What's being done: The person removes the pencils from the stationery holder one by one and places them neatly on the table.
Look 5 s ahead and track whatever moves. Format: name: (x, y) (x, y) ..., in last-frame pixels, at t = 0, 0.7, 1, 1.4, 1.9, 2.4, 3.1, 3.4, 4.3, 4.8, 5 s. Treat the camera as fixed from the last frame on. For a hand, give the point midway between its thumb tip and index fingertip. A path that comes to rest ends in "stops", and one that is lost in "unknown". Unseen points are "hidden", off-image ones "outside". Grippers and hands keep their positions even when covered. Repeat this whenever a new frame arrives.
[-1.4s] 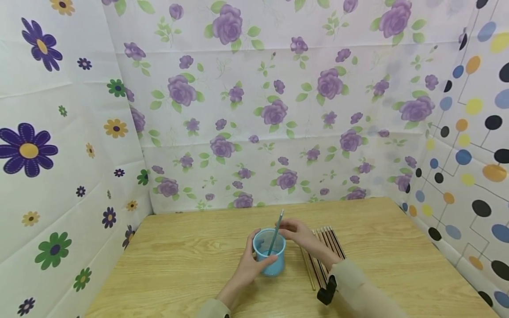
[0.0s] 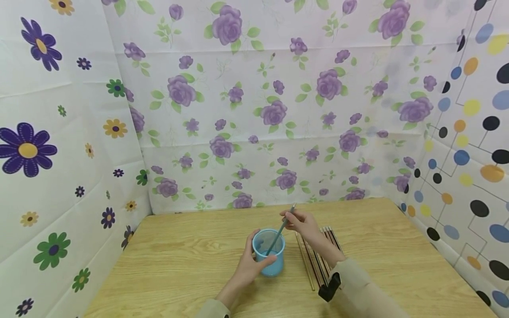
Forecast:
teal blue pencil: (279, 233) (288, 223) (293, 221) (298, 218) (307, 221) (311, 224) (319, 232) (322, 238) (338, 246) (343, 246) (345, 246)
right hand: (280, 212) (292, 205) (296, 203) (301, 202) (307, 202) (311, 205) (315, 212) (317, 216) (327, 225) (332, 228) (334, 228)

